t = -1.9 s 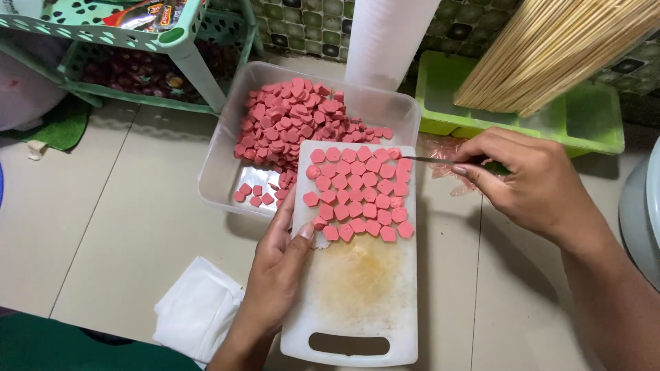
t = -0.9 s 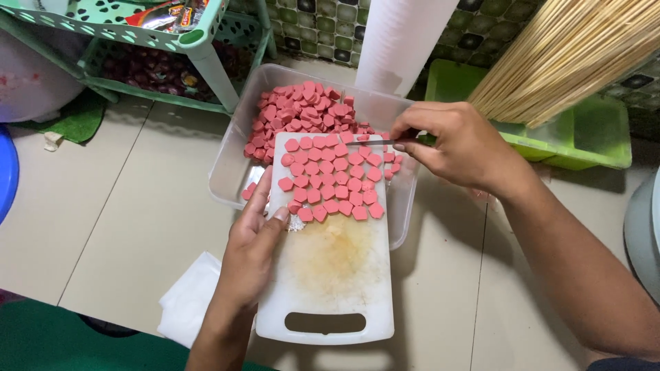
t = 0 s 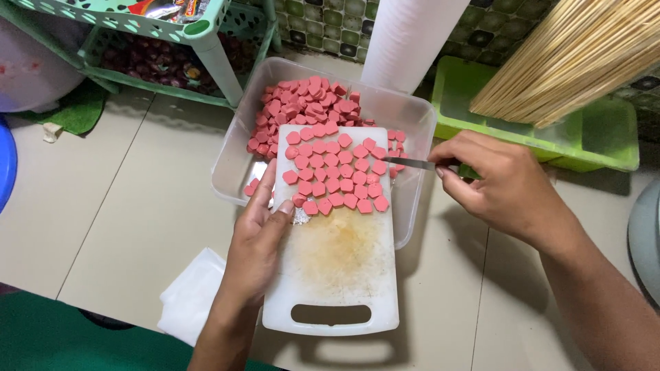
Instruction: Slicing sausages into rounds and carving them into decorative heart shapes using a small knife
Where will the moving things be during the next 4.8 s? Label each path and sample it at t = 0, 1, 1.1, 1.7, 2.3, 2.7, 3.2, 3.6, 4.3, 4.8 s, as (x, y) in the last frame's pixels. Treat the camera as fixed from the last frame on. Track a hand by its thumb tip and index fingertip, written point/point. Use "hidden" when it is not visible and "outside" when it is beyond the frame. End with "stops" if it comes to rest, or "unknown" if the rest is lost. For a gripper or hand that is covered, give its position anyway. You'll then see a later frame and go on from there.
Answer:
white plastic cutting board: (332, 227) (332, 227) (333, 227) (332, 228) (338, 234) (344, 237) (338, 236) (336, 235) (334, 226) (335, 226)
small green-handled knife: (452, 168) (412, 150) (409, 149) (403, 132) (398, 143) (383, 146) (359, 135) (351, 117) (461, 192) (441, 185)
batch of pink sausage slices: (335, 171) (335, 172) (334, 172) (333, 175) (342, 182) (348, 184) (343, 186) (341, 186) (338, 179) (338, 179)
left hand: (290, 203)/(273, 161) (292, 202)/(275, 160) (293, 201)/(276, 159) (293, 206)/(282, 163) (291, 208)/(283, 164) (300, 208)/(294, 159) (294, 207)/(287, 160) (289, 207)/(283, 160) stops
right hand: (442, 167)/(431, 163) (405, 154)/(393, 146) (400, 151)/(391, 146) (392, 136)/(386, 126) (387, 145)/(382, 142) (371, 147)/(366, 146) (351, 136)/(341, 133) (342, 119)/(333, 117) (457, 193)/(442, 182) (438, 183)/(416, 174)

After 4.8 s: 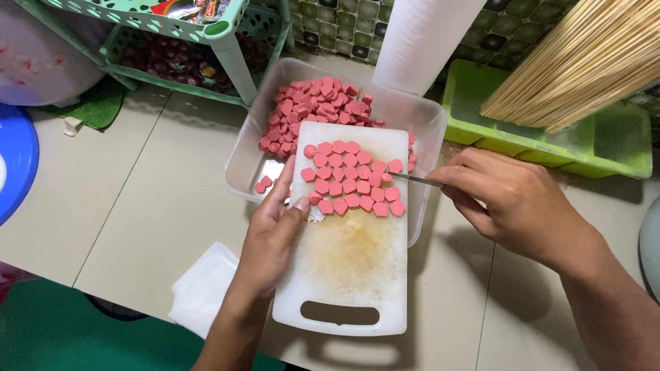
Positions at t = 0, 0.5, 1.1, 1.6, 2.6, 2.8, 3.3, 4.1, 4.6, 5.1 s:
small green-handled knife: (454, 189) (435, 177) (413, 160) (398, 147) (406, 125) (434, 171) (441, 184) (386, 157) (376, 142) (374, 134)
batch of pink sausage slices: (351, 180) (353, 179) (351, 177) (342, 175) (334, 177) (339, 179) (350, 186) (341, 180) (337, 182) (340, 187)
left hand: (305, 201)/(293, 157) (308, 199)/(296, 154) (307, 199)/(294, 154) (300, 198)/(288, 153) (295, 196)/(282, 146) (299, 197)/(286, 148) (309, 205)/(295, 154) (300, 195)/(288, 145) stops
right hand: (451, 187)/(429, 177) (435, 181)/(412, 165) (414, 160)/(389, 153) (401, 146)/(375, 140) (396, 128)/(376, 116) (436, 173)/(408, 165) (443, 185)/(414, 175) (375, 160)/(358, 150) (372, 142)/(349, 136) (371, 135)/(348, 125)

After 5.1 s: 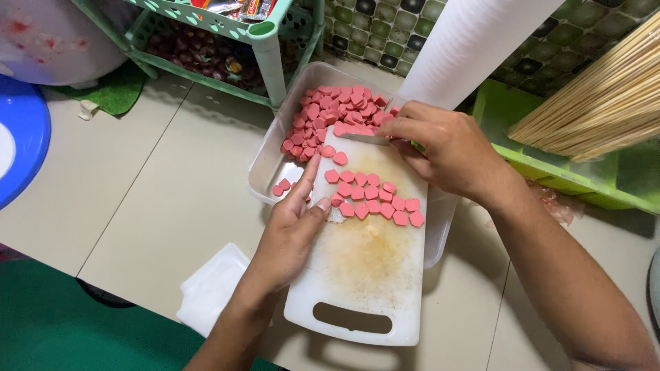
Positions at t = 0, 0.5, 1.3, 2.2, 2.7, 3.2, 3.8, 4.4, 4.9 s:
white plastic cutting board: (365, 234) (368, 238) (369, 242) (371, 241) (379, 245) (379, 245) (383, 247) (375, 243) (367, 240)
small green-handled knife: (404, 144) (426, 146) (399, 172) (447, 173) (477, 213) (460, 207) (432, 202) (403, 191) (389, 173)
batch of pink sausage slices: (369, 196) (373, 199) (374, 203) (376, 205) (385, 207) (386, 209) (389, 209) (381, 208) (375, 209)
left hand: (328, 200)/(318, 151) (327, 205)/(319, 158) (325, 206)/(321, 163) (335, 206)/(327, 160) (342, 209)/(336, 162) (343, 211)/(339, 162) (350, 210)/(345, 164) (344, 207)/(336, 161) (334, 206)/(326, 162)
right hand: (400, 145)/(380, 133) (414, 148)/(401, 144) (387, 175)/(371, 170) (441, 177)/(426, 163) (477, 213)/(451, 206) (456, 212)/(436, 202) (421, 211)/(405, 196) (389, 196)/(376, 185) (382, 176)/(368, 167)

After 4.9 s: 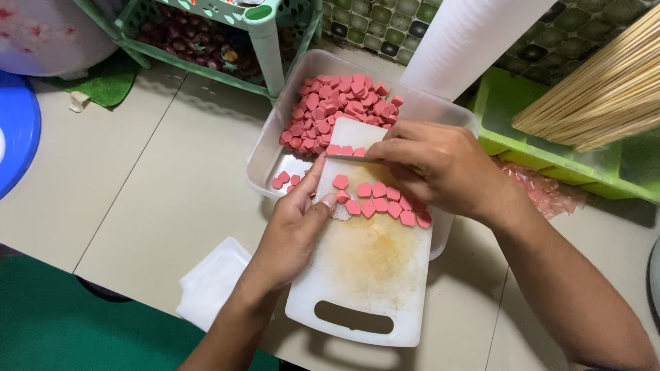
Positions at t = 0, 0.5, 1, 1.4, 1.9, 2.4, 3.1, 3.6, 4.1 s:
white plastic cutting board: (369, 231) (367, 232) (364, 230) (363, 230) (371, 233) (371, 233) (385, 241) (390, 244) (374, 234)
small green-handled knife: (392, 162) (392, 131) (416, 127) (477, 179) (492, 217) (466, 213) (438, 211) (427, 210) (401, 185)
batch of pink sausage slices: (377, 199) (377, 200) (374, 200) (374, 201) (382, 202) (381, 204) (390, 209) (387, 209) (375, 206)
left hand: (336, 196)/(326, 151) (330, 195)/(326, 152) (319, 199)/(316, 152) (326, 197)/(319, 153) (333, 202)/(327, 154) (333, 203)/(328, 155) (349, 206)/(341, 159) (354, 208)/(348, 161) (336, 203)/(328, 155)
right hand: (384, 166)/(370, 156) (378, 136)/(365, 125) (403, 127)/(392, 121) (474, 182)/(456, 169) (498, 219)/(472, 214) (472, 220)/(444, 209) (435, 217)/(416, 207) (415, 222)/(406, 206) (388, 191)/(380, 177)

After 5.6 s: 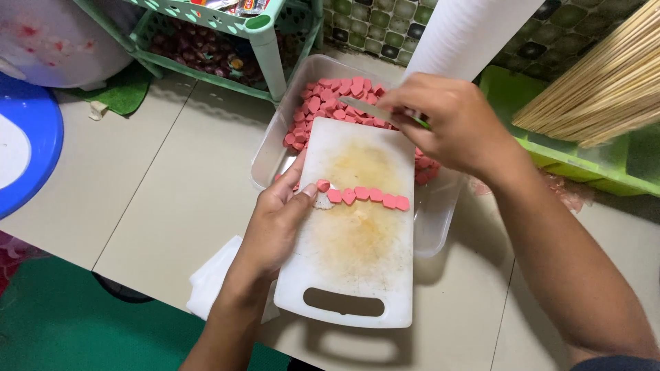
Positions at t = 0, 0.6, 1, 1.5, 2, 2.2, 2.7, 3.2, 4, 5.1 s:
white plastic cutting board: (354, 222) (365, 222) (368, 222) (363, 203) (368, 193) (368, 194) (368, 198) (383, 205) (418, 202) (546, 272)
small green-handled knife: (405, 117) (439, 217) (412, 207) (387, 168) (386, 126) (385, 114) (416, 93) (386, 155) (535, 260) (535, 260)
batch of pink sausage slices: (363, 195) (376, 196) (378, 198) (356, 158) (352, 115) hidden hidden hidden hidden hidden
left hand: (315, 188)/(311, 149) (331, 193)/(325, 145) (329, 194)/(327, 148) (322, 177)/(315, 134) (332, 159)/(329, 118) (332, 159)/(328, 118) (333, 169)/(339, 126) (334, 185)/(324, 143) (372, 177)/(354, 122) (538, 249)/(527, 193)
right hand: (391, 119)/(379, 108) (453, 223)/(430, 219) (420, 210)/(401, 207) (381, 172)/(369, 162) (375, 130)/(362, 124) (378, 114)/(363, 108) (401, 86)/(385, 77) (395, 131)/(405, 95) (473, 163)/(485, 119) (594, 262)/(623, 231)

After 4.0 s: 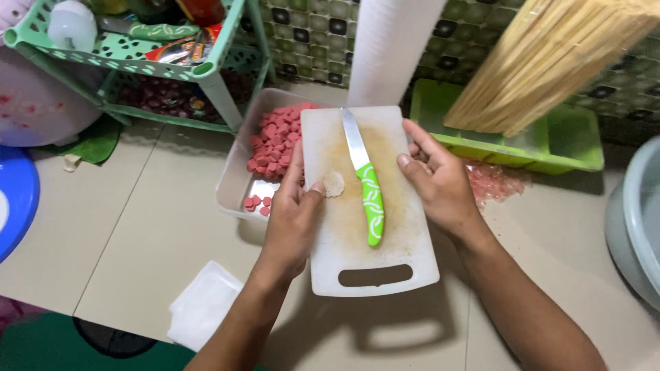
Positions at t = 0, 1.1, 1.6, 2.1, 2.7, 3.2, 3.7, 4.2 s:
white plastic cutting board: (364, 201) (497, 251) (488, 257) (490, 262) (483, 262) stops
left hand: (316, 183)/(298, 139) (479, 229)/(463, 181) (467, 244)/(452, 200) (469, 250)/(452, 209) (461, 250)/(449, 215) (460, 248)/(448, 208) (472, 277)/(471, 233) (340, 196)/(340, 173)
right hand: (404, 160)/(410, 123) (537, 235)/(558, 205) (525, 248)/(547, 216) (520, 253)/(535, 222) (516, 260)/(526, 229) (515, 256)/(521, 229) (510, 251)/(511, 227) (388, 199)/(383, 194)

